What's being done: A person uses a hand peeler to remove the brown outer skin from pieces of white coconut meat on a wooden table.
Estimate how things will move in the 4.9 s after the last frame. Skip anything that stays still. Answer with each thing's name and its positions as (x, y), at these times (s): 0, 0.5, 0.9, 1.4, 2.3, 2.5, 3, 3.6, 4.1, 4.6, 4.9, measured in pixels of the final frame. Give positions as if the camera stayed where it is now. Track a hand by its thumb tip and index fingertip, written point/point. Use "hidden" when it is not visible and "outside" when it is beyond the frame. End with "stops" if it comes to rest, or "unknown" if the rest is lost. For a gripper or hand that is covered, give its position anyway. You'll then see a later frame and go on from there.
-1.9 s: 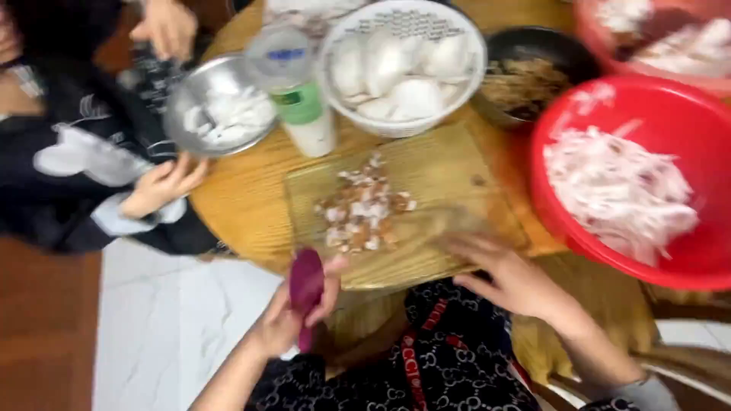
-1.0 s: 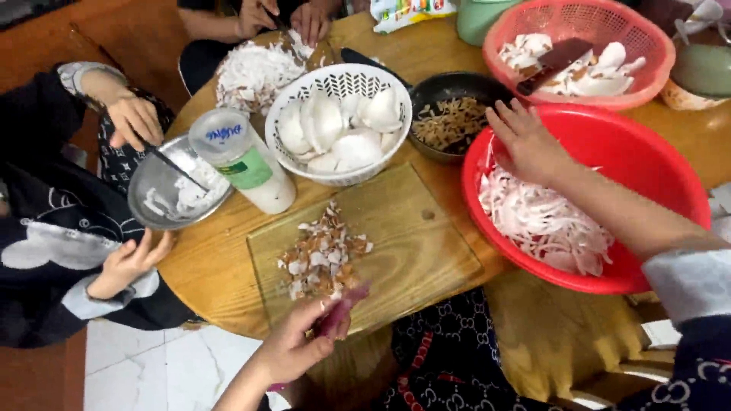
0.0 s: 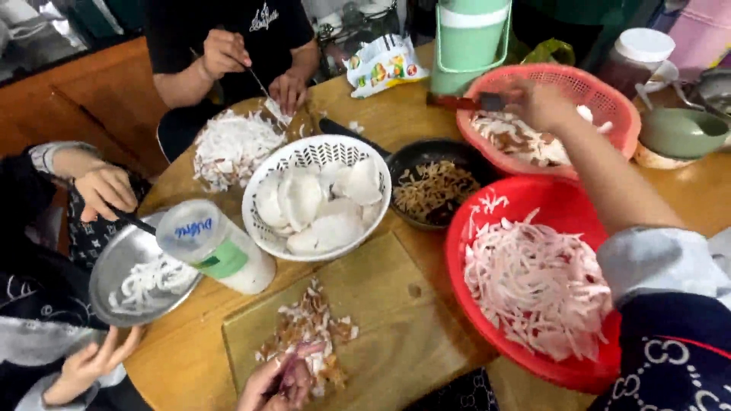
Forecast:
pink knife: (286, 377) (291, 350) (294, 348) (283, 365) outside outside outside outside outside outside outside
large curved coconut piece: hidden hidden hidden hidden hidden (386, 287) (384, 340) (379, 324) (391, 289) (382, 305) (385, 303)
coconut piece with patchy brown skin: hidden hidden hidden hidden hidden (379, 264) (360, 398) (364, 370) stops
cleaver with dark wooden handle: (477, 103) (497, 116) (496, 116) (493, 117) hidden hidden hidden hidden hidden (466, 167) (466, 167)
left hand: (284, 371)/(317, 344) (291, 363)/(322, 331) (293, 343)/(328, 330) (283, 385)/(319, 343) outside outside outside outside outside/(336, 407) outside/(365, 390) outside/(364, 376)
right hand: (509, 105)/(506, 89) (515, 138)/(533, 143) (518, 114)/(542, 134) (528, 118)/(551, 110) unknown

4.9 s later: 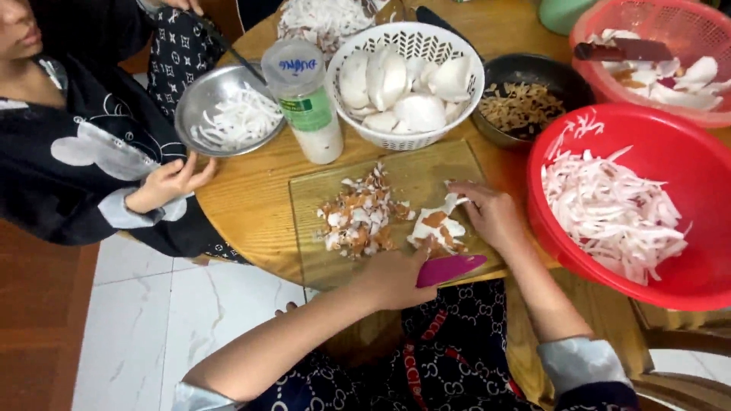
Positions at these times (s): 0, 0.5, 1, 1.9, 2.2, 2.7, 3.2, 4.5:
pink knife: (429, 274) (424, 280) (336, 245) (325, 218) (330, 230) (317, 219) (313, 229) (333, 225)
large curved coconut piece: (459, 196) (463, 168) (424, 181) (366, 197) (374, 230) (370, 185) (377, 176) (395, 193)
left hand: (443, 295)/(430, 248) (436, 296)/(433, 249) (369, 239)/(360, 220) (350, 226)/(338, 210) (354, 239)/(345, 218) (342, 225)/(330, 194) (325, 234)/(322, 201) (355, 218)/(357, 188)
right hand: (466, 200)/(449, 193) (472, 153)/(466, 143) (416, 132)/(413, 171) (392, 146)/(346, 191) (375, 219)/(361, 223) (370, 172)/(359, 179) (382, 164)/(360, 159) (390, 192)/(381, 188)

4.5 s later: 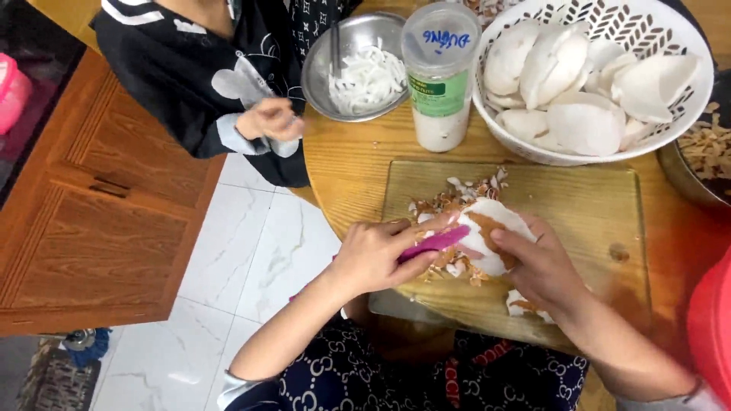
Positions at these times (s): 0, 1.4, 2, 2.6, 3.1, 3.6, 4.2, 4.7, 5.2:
pink knife: (405, 252) (399, 266) (366, 269) (369, 270) (401, 258) (401, 252) (406, 250) (394, 246) (369, 273)
large curved coconut piece: (493, 234) (474, 243) (472, 252) (472, 257) (473, 247) (478, 201) (484, 223) (469, 234) (467, 232)
left hand: (433, 253)/(448, 220) (427, 291)/(438, 232) (431, 275)/(452, 244) (432, 277)/(448, 257) (428, 263)/(449, 237) (429, 258)/(442, 233) (432, 249)/(445, 219) (417, 246)/(427, 214) (430, 277)/(449, 245)
right hand: (488, 232)/(478, 222) (473, 231)/(461, 217) (469, 234)/(455, 227) (468, 238)/(453, 236) (482, 222)/(458, 208) (531, 182)/(511, 197) (459, 228)/(465, 244) (473, 229)/(482, 264) (480, 213)/(453, 247)

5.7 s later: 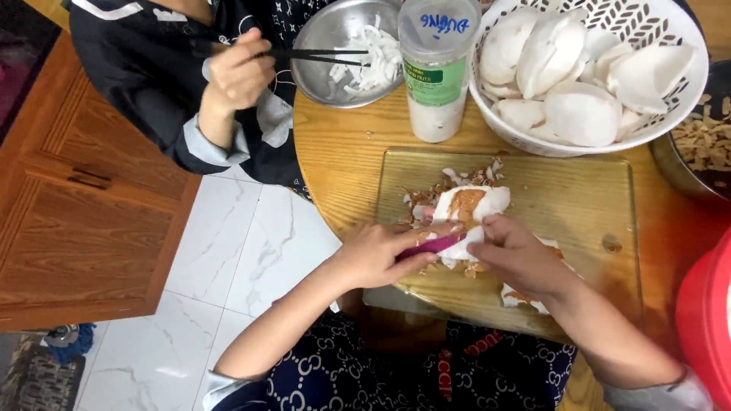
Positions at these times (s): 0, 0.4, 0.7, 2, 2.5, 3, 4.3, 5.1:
pink knife: (400, 255) (392, 237) (381, 227) (364, 262) (378, 258) (409, 176) (370, 265) (325, 298)
large curved coconut piece: (467, 219) (449, 230) (441, 233) (445, 236) (444, 267) (433, 296) stops
left hand: (435, 259)/(435, 250) (420, 240)/(422, 228) (404, 225)/(414, 188) (415, 263)/(418, 246) (423, 260)/(422, 249) (423, 180)/(411, 147) (393, 275)/(404, 251) (374, 304)/(382, 292)
right hand: (453, 247)/(463, 235) (461, 253)/(460, 248) (461, 257)/(441, 236) (449, 246)/(436, 232) (445, 251)/(428, 226) (437, 339)/(440, 333) (427, 294)/(418, 291) (476, 245)/(477, 252)

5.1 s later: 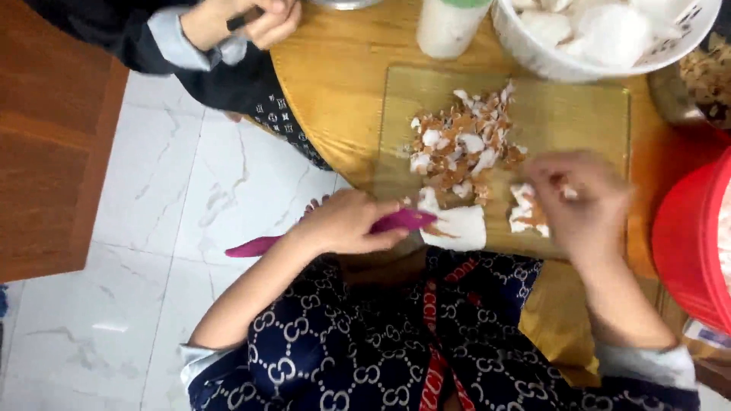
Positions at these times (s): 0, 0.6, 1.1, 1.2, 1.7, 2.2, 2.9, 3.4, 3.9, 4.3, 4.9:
pink knife: (343, 233) (343, 228) (355, 218) (357, 216) (396, 216) (433, 216) (453, 182) (432, 192) (444, 187) (431, 163) (432, 180)
large curved coconut piece: (453, 225) (453, 225) (432, 231) (436, 226) (510, 131) (497, 161) (480, 162) (497, 158) (507, 165) (500, 161) (493, 166)
left hand: (404, 235)/(403, 224) (393, 228)/(393, 204) (390, 223)/(390, 202) (390, 218)/(392, 197) (445, 200)/(471, 148) (477, 153)/(456, 197) (508, 161)/(501, 122) (487, 196)/(493, 154) (489, 187)/(482, 174) (465, 165)/(479, 127) (474, 172)/(491, 132)
right hand: (520, 167)/(525, 174) (488, 216)/(481, 204) (441, 249)/(437, 233) (452, 236)/(443, 225) (514, 162)/(500, 164) (518, 191)/(499, 197) (493, 161)/(486, 143) (511, 152)/(500, 130) (510, 156)/(501, 136) (517, 142)/(494, 142) (510, 153)/(496, 154)

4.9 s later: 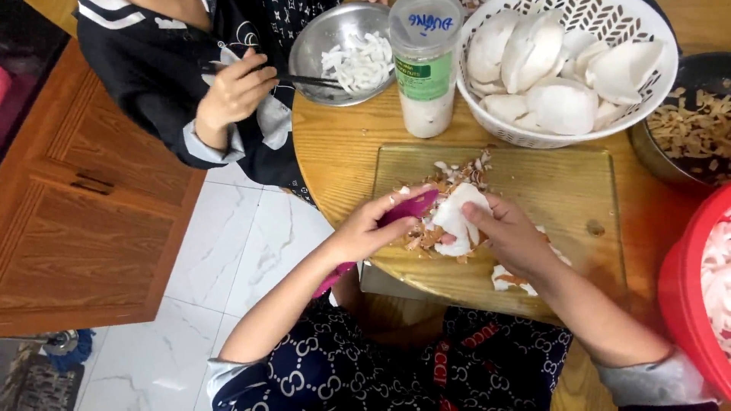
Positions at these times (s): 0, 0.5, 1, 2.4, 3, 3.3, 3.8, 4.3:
pink knife: (379, 231) (385, 234) (384, 223) (360, 240) (369, 250) (368, 251) (387, 250) (402, 234)
large curved coconut piece: (460, 219) (462, 220) (469, 204) (474, 201) (473, 198) (471, 200) (471, 197) (465, 204)
left hand: (414, 223)/(428, 190) (422, 234)/(439, 202) (417, 228)/(423, 201) (416, 243)/(432, 203) (441, 258)/(453, 238) (442, 256)/(447, 245) (446, 246)/(449, 246) (443, 227)/(454, 222)
right hand: (464, 208)/(455, 209) (463, 209)/(453, 207) (475, 195)/(465, 194) (484, 180)/(461, 179) (486, 183)/(447, 186) (486, 185)/(445, 188) (487, 185)/(448, 183) (479, 195)/(456, 194)

